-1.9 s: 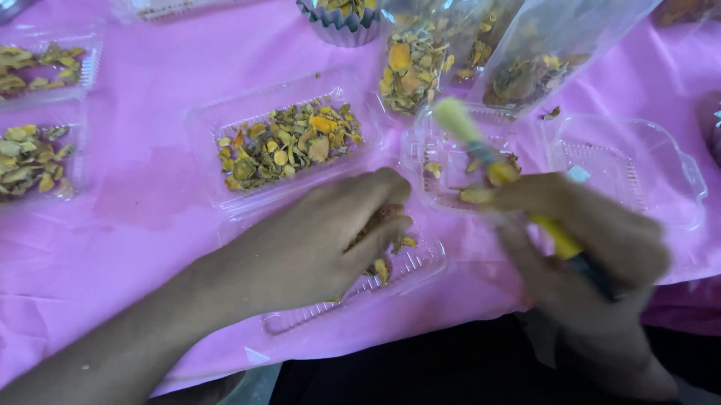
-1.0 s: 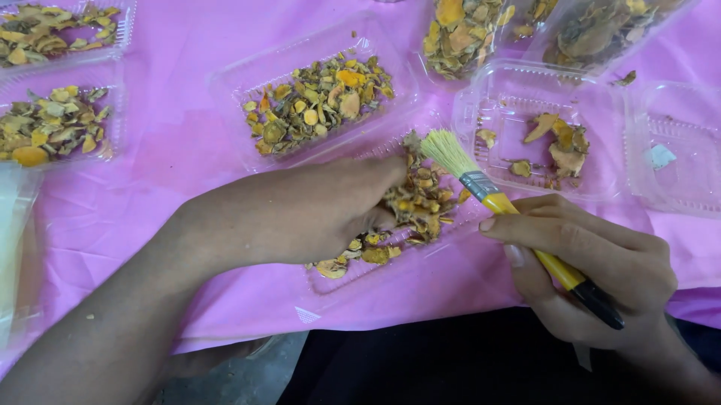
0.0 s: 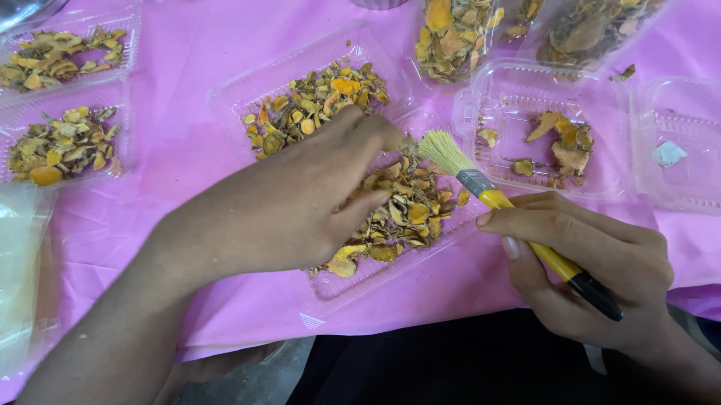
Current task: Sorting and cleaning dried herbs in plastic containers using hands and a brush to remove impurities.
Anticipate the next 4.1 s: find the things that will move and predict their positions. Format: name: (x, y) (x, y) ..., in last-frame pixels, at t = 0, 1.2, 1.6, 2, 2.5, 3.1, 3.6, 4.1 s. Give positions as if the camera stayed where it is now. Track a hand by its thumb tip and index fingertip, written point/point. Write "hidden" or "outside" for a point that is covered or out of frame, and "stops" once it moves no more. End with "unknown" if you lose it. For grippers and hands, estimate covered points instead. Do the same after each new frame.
yellow-handled paintbrush: (518, 220) (495, 196) (592, 223) (592, 209) (567, 239) (509, 217) (579, 271) (567, 173)
round yellow dried herb slice: hidden (452, 187) (432, 183) (419, 160) (418, 161) (457, 209) (452, 196) (448, 182)
left hand: (385, 205)/(389, 182) (429, 197)/(428, 214) (419, 184)/(392, 209) (403, 160)/(381, 185) (407, 164)/(384, 190) (442, 224)/(446, 220) (416, 169)/(394, 194) (429, 188)/(444, 196)
right hand: (513, 231)/(489, 225) (463, 208)/(472, 196) (578, 214)/(632, 306) (631, 253)/(591, 206) (552, 246)/(517, 238) (471, 230)/(475, 209) (606, 253)/(535, 249) (547, 202)/(530, 174)

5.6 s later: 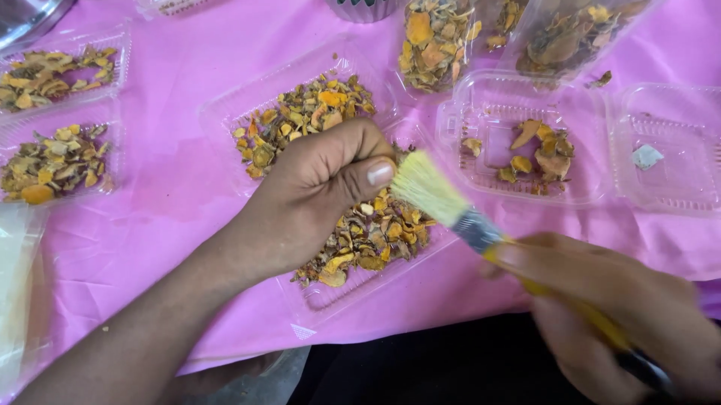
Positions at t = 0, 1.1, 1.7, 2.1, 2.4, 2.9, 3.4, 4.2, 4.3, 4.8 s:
yellow-handled paintbrush: (527, 270) (531, 246) (496, 212) (591, 146) (593, 165) (538, 245) (532, 217) (543, 279) (570, 254) (516, 199)
curled yellowish dried herb slice: hidden (419, 181) (450, 215) (521, 175) (509, 174) stops
long tan dried herb slice: hidden hidden hidden hidden hidden (404, 178) (421, 213) (417, 183) (416, 179) (444, 206)
left hand: (391, 166)/(379, 190) (405, 195)/(388, 215) (428, 224)/(424, 230) (308, 226)/(318, 227) (300, 201)/(323, 209) (392, 177)/(375, 203) (401, 210)/(374, 233) (401, 185)/(383, 208) (400, 181)/(379, 206) (415, 207)/(402, 226)
right hand: (548, 257)/(500, 270) (519, 270)/(511, 213) (460, 245)/(471, 207) (554, 163)/(563, 139) (576, 184)/(567, 160) (541, 266)/(508, 220) (503, 247)/(495, 208) (579, 258)/(522, 240) (591, 278)/(545, 222) (502, 224)/(483, 195)

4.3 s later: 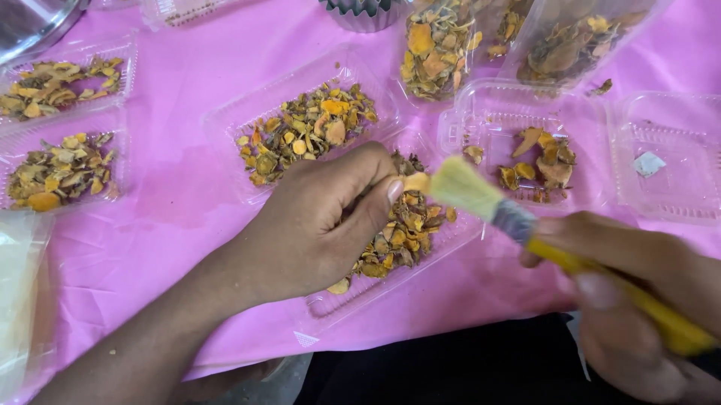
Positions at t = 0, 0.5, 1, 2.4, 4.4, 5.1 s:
yellow-handled paintbrush: (569, 259) (514, 204) (622, 137) (505, 291) (609, 141) (495, 223)
long tan dried herb slice: (416, 182) (444, 209) (517, 162) stops
left hand: (398, 186)/(377, 211) (413, 213)/(400, 231) (350, 241)/(333, 198) (372, 228)/(382, 227) (366, 229)/(353, 233) (326, 235)/(337, 237)
right hand: (590, 283)/(544, 227) (500, 229)/(481, 200) (572, 153)/(571, 128) (523, 295)/(487, 266) (576, 179)/(563, 155) (492, 243)/(467, 227)

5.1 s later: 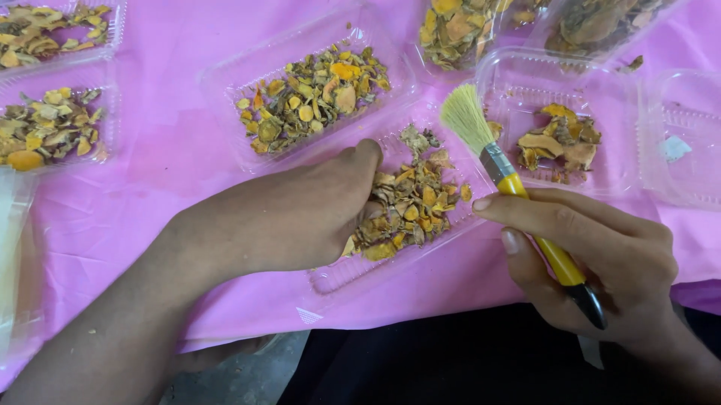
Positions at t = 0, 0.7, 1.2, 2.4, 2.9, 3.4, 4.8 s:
yellow-handled paintbrush: (522, 205) (566, 231) (529, 267) (575, 223) (651, 159) (700, 118) (542, 235)
left hand: (336, 212)/(347, 215) (397, 196)/(355, 200) (387, 202)/(412, 189) (351, 193)/(407, 129) (402, 188)/(446, 179) (461, 141)/(464, 130) (341, 202)/(365, 202)
right hand: (516, 226)/(491, 208) (573, 256)/(572, 207) (531, 266)/(543, 274) (616, 251)/(590, 208) unknown

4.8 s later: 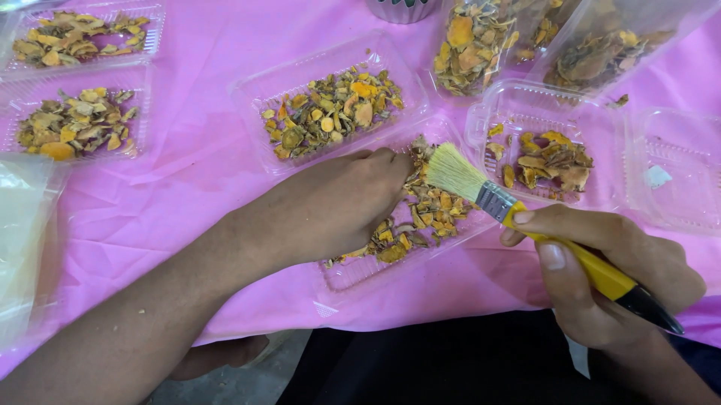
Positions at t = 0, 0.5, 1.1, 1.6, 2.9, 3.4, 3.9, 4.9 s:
yellow-handled paintbrush: (546, 234) (579, 239) (564, 253) (548, 264) hidden (595, 231) (587, 239) (583, 247)
left hand: (359, 202)/(381, 202) (416, 214)/(412, 216) (423, 211)/(410, 224) (423, 211)/(396, 218) (464, 210)/(438, 189) (395, 203)/(409, 197) (365, 201)/(383, 199) (365, 203)/(385, 203)
right hand: (553, 231)/(528, 216) (587, 245)/(555, 209) (572, 248)/(534, 226) (575, 283)/(546, 233) unknown

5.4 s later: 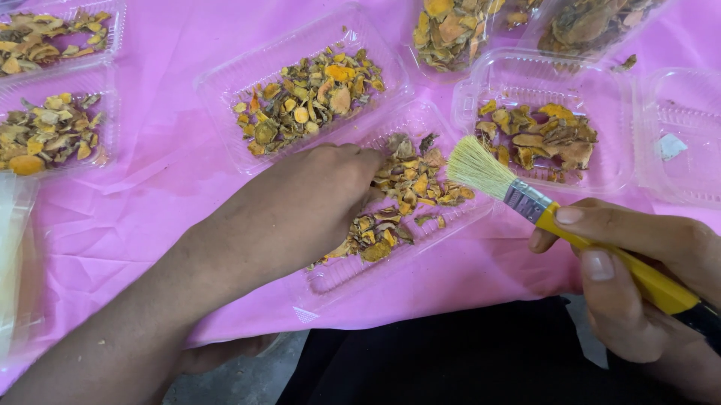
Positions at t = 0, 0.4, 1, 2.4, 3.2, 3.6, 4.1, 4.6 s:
yellow-handled paintbrush: (584, 236) (577, 238) (532, 272) (570, 254) (674, 190) (627, 207) (565, 226) (528, 289)
small bunch of dried herb slices: hidden hidden (380, 185) (396, 193) hidden hidden hidden hidden
left hand: (374, 200)/(361, 201) (341, 196)/(360, 200) (385, 196)/(383, 215) (406, 201)/(405, 211) (429, 143)/(490, 79) (387, 215)/(383, 196) (366, 205)/(359, 209) (375, 211)/(392, 200)
right hand: (601, 249)/(580, 211) (590, 246)/(562, 209) (552, 239)/(512, 266) (582, 273)/(541, 237) outside/(678, 205) (669, 244)/(642, 194) (585, 249)/(558, 197) (554, 284)/(520, 244)

